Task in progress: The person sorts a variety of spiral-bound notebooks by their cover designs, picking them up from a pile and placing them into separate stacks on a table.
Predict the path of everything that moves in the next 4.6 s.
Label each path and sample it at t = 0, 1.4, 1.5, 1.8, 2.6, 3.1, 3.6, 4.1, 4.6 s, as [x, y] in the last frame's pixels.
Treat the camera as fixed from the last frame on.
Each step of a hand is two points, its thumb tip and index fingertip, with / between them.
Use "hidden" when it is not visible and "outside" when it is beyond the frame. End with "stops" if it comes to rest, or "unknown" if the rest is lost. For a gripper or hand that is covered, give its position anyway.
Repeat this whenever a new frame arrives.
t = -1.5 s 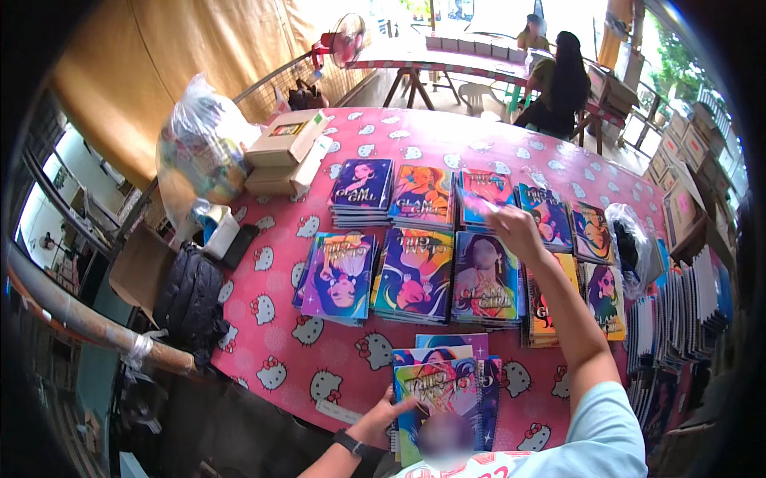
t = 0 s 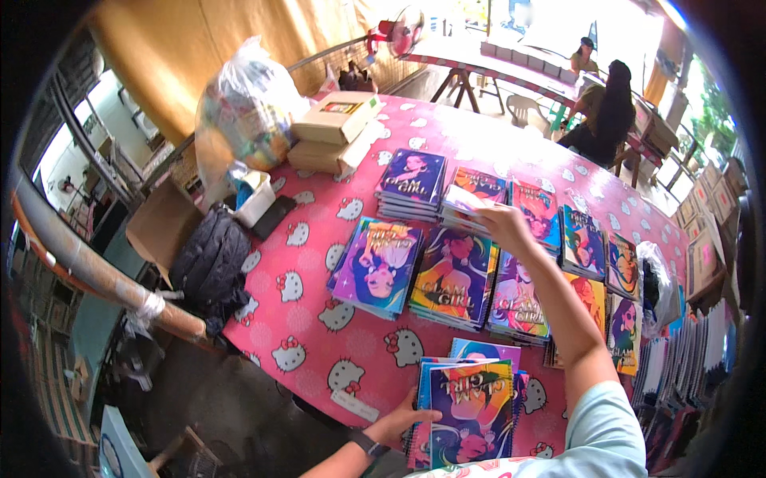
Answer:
stack of assorted spiral notebooks: [467, 406] [475, 397] [476, 399] [471, 403] [492, 415] [556, 436] [558, 463] [549, 468] [529, 463]
navy Glam Girl notebook: [413, 177] [416, 170] [414, 171] [455, 315] [499, 428] hidden hidden hidden hidden
left hand: [437, 410]/[434, 391] [431, 433]/[441, 415] [429, 436]/[441, 419] [426, 431]/[434, 420] [465, 414]/[477, 402] [502, 444]/[540, 397] [553, 430]/[562, 414] [551, 442]/[554, 416] [495, 470]/[535, 451]
right hand: [481, 218]/[476, 214] [426, 198]/[422, 183] [428, 197]/[424, 186] [511, 333]/[497, 324] [558, 419]/[543, 397] outside/[607, 435] outside/[604, 441] outside/[599, 445] outside/[599, 451]

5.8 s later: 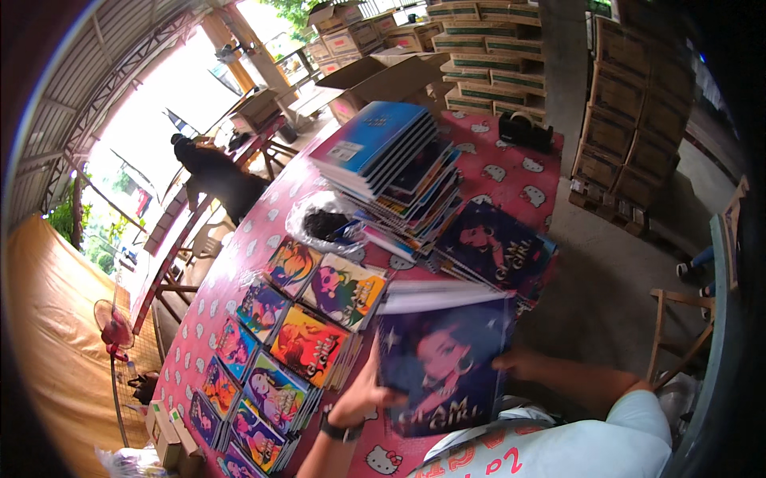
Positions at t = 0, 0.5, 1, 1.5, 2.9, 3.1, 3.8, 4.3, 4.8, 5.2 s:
stack of assorted spiral notebooks: [443, 358] [506, 219] [502, 230] stops
navy Glam Girl notebook: [443, 368] [512, 209] [501, 207] stops
dark notebook with orange face: [293, 265] [293, 265] [293, 265] [293, 265] [305, 405] [302, 416] [386, 410] hidden hidden hidden
cream notebook with green-haired girl: hidden hidden hidden hidden [376, 331] [345, 299] stops
red and yellow notebook: [309, 344] [309, 344] [309, 344] [309, 344] [309, 344] [309, 344] [309, 344] [339, 407] [368, 438] [334, 444]
dark blue and teal notebook: hidden hidden hidden hidden [260, 311] [260, 311] [260, 311] [260, 311] [260, 311] [259, 335]
left hand: [409, 394]/[393, 330] [480, 197]/[478, 191] [388, 291]/[398, 284] [359, 391]/[362, 382] [322, 441]/[335, 420] [320, 441]/[332, 424] [349, 436]/[330, 438] [351, 431]/[332, 427] [358, 439]/[324, 432] [352, 451]/[328, 451]
right hand: [491, 362]/[481, 338] [549, 206]/[526, 226] [532, 271]/[542, 225] [415, 323]/[403, 302] [335, 380]/[330, 379] [354, 362]/[334, 345] [335, 360]/[313, 343] [363, 422]/[357, 419] [296, 322]/[276, 304] [285, 332]/[275, 334]

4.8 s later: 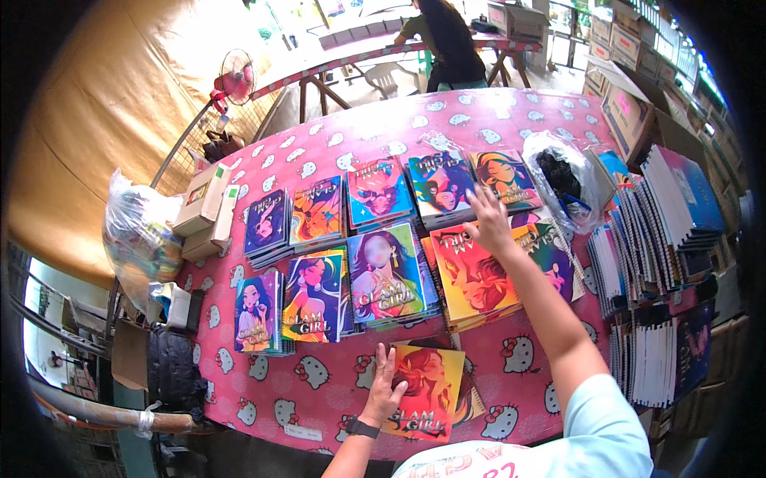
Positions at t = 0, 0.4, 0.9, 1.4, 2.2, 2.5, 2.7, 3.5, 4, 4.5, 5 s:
red and yellow notebook: [423, 392] [411, 388] [370, 420] [370, 420] hidden hidden hidden hidden hidden hidden hidden
dark blue and teal notebook: [442, 184] [443, 216] [435, 396] [440, 395] [410, 425] hidden hidden hidden hidden hidden hidden
green notebook with purple-haired girl: [385, 274] [385, 274] [385, 274] [385, 274] [396, 356] [410, 402] [406, 400] hidden hidden hidden hidden
pink and blue notebook: [379, 191] [379, 191] [379, 191] [379, 191] [379, 191] [379, 191] [380, 184] [446, 384] [452, 401] [452, 401] hidden
purple and yellow notebook: [314, 295] [314, 295] [314, 295] [314, 295] [314, 295] [314, 295] [314, 295] [401, 388] [403, 394] hidden hidden
orange notebook: [317, 210] [317, 210] [317, 210] [317, 210] [317, 210] [317, 210] [317, 210] [317, 210] [317, 210] [381, 384] hidden
teal and purple notebook: [257, 312] [257, 312] [257, 312] [257, 312] [257, 312] [257, 312] [257, 312] [257, 312] [257, 312] [243, 330] [404, 397]
left hand: [410, 383]/[389, 351] [392, 386]/[368, 365] [394, 397]/[380, 381] [400, 388]/[387, 369] [342, 371]/[353, 365] [390, 386]/[367, 366] [366, 377]/[340, 358] [420, 443]/[430, 425] [286, 363]/[264, 322] [265, 378]/[259, 364] [321, 312]/[319, 295]
right hand: [464, 229]/[465, 197] [472, 238]/[461, 231] [459, 404]/[476, 370] [464, 401]/[486, 364] [419, 385]/[406, 371] [379, 235]/[373, 213] [382, 213]/[379, 205] [464, 384]/[469, 372] [335, 238]/[325, 216] [420, 421]/[409, 412] [423, 396]/[437, 361]

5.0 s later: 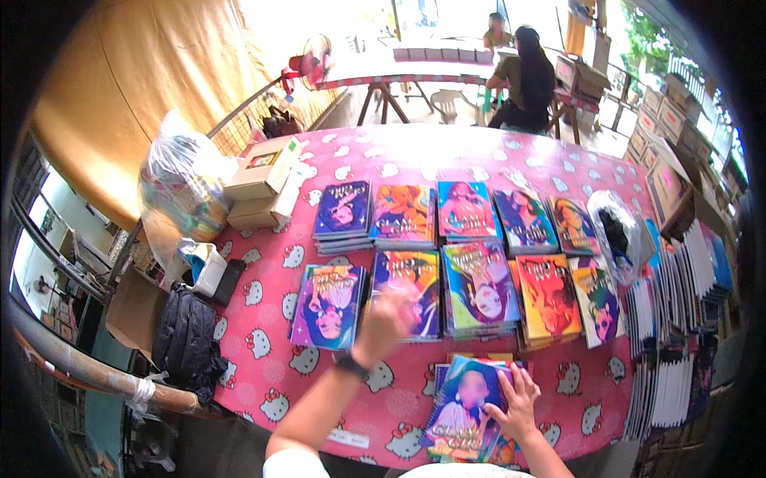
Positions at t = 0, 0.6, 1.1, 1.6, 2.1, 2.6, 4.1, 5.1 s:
cream notebook with green-haired girl: [598, 304] [598, 304] [598, 304] [598, 304] [629, 327] [548, 404] hidden hidden
navy Glam Girl notebook: [342, 209] [354, 213] [506, 411] [506, 411] [506, 411] [506, 411] hidden hidden
dark notebook with orange face: [574, 225] [574, 225] [574, 225] [574, 225] [563, 224] [611, 269] hidden hidden
dark blue and teal notebook: [525, 221] [525, 221] [525, 221] [525, 221] [525, 221] [525, 221] [563, 403] hidden
pink and blue notebook: [466, 210] [466, 210] [466, 210] [466, 210] [466, 210] [466, 210] [466, 210] [532, 394]
bundle of colorful spiral notebooks: hidden hidden [467, 412] [519, 408] stops
left hand: [401, 314]/[406, 296] [364, 262]/[361, 254] [446, 404]/[432, 380] [494, 373]/[468, 348] [547, 251]/[552, 227] [565, 313]/[577, 304] [508, 358]/[520, 349] [507, 452]/[527, 439]
right hand: [483, 409]/[500, 376] [515, 390]/[533, 367] [517, 398]/[518, 376] [567, 380]/[575, 348] [624, 369]/[628, 355] [577, 402]/[579, 385] [495, 320]/[493, 294] [558, 381]/[579, 344]

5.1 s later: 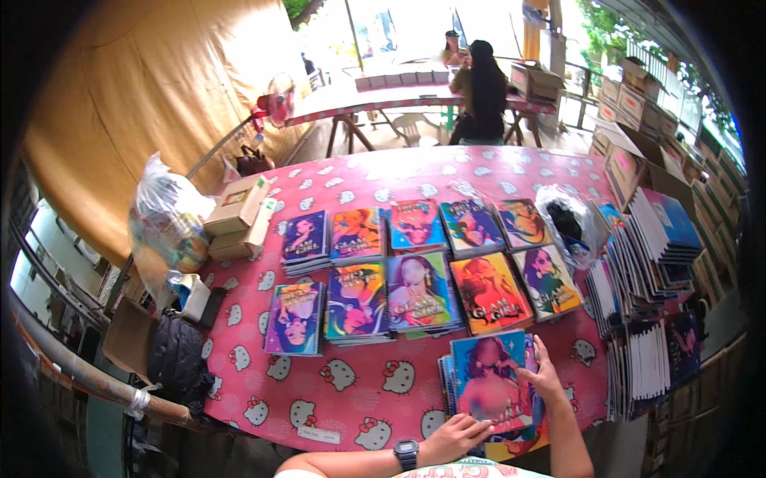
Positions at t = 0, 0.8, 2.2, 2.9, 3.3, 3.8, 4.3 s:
pink and blue notebook: [492, 382] [457, 385] hidden hidden hidden hidden hidden
purple and yellow notebook: [357, 300] [491, 363] hidden hidden hidden hidden hidden
orange notebook: [356, 233] [346, 237] [433, 367] hidden hidden hidden hidden
teal and purple notebook: [294, 318] [294, 318] [482, 356] hidden hidden hidden hidden
navy Glam Girl notebook: [304, 237] [304, 237] [306, 235] [501, 405] [584, 387] [594, 379] [594, 379]
bundle of colorful spiral notebooks: [491, 394] [491, 394] [491, 394] [490, 395] [575, 382] [584, 377] [584, 377]
left hand: [472, 438]/[490, 425] [345, 253]/[344, 253] [290, 248]/[295, 237] [465, 395]/[464, 379] [565, 373]/[552, 355] [509, 359]/[495, 346] [478, 312]/[461, 329]
right hand: [517, 367]/[538, 332] [501, 420]/[496, 411] [496, 401]/[479, 387] [525, 397]/[527, 370] [607, 374]/[599, 362] [552, 317]/[556, 281] [558, 281]/[559, 272]

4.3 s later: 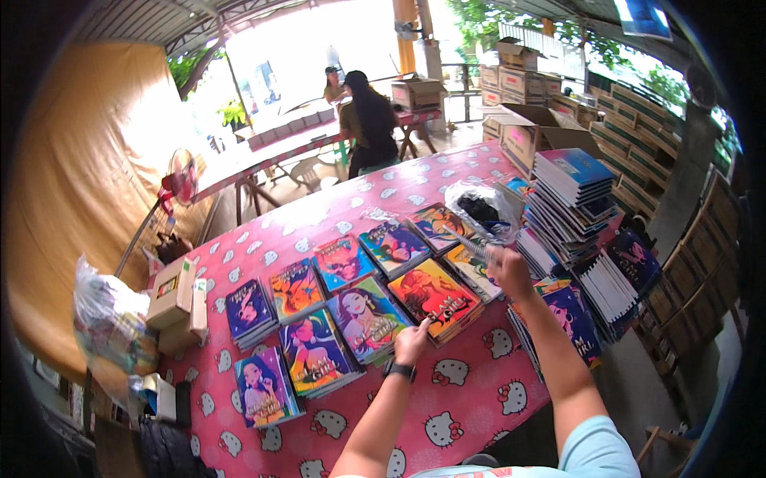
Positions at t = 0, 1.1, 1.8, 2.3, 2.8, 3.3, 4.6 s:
cream notebook with green-haired girl: [475, 261] [425, 411] [425, 411] hidden hidden hidden hidden
dark notebook with orange face: [437, 225] [429, 210] [463, 390] [463, 390] hidden hidden hidden
red and yellow notebook: [433, 296] [433, 296] [431, 289] [429, 396] [405, 360] [405, 360] hidden
dark blue and teal notebook: [395, 247] [395, 247] [395, 247] [388, 242] [444, 415] [467, 391] hidden
green notebook with purple-haired girl: [369, 319] [369, 319] [369, 319] [369, 319] [369, 319] [369, 319] [413, 372]
left hand: [429, 318]/[420, 339] [429, 314]/[419, 301] [390, 264]/[370, 257] [380, 256]/[367, 258] [431, 451]/[425, 451] [446, 422]/[445, 407] [328, 289]/[323, 285]
right hand: [490, 261]/[489, 253] [447, 218]/[449, 220] [455, 329]/[438, 308] [448, 454]/[440, 442] [450, 396]/[450, 363] [493, 387]/[497, 351] [452, 409]/[438, 400]

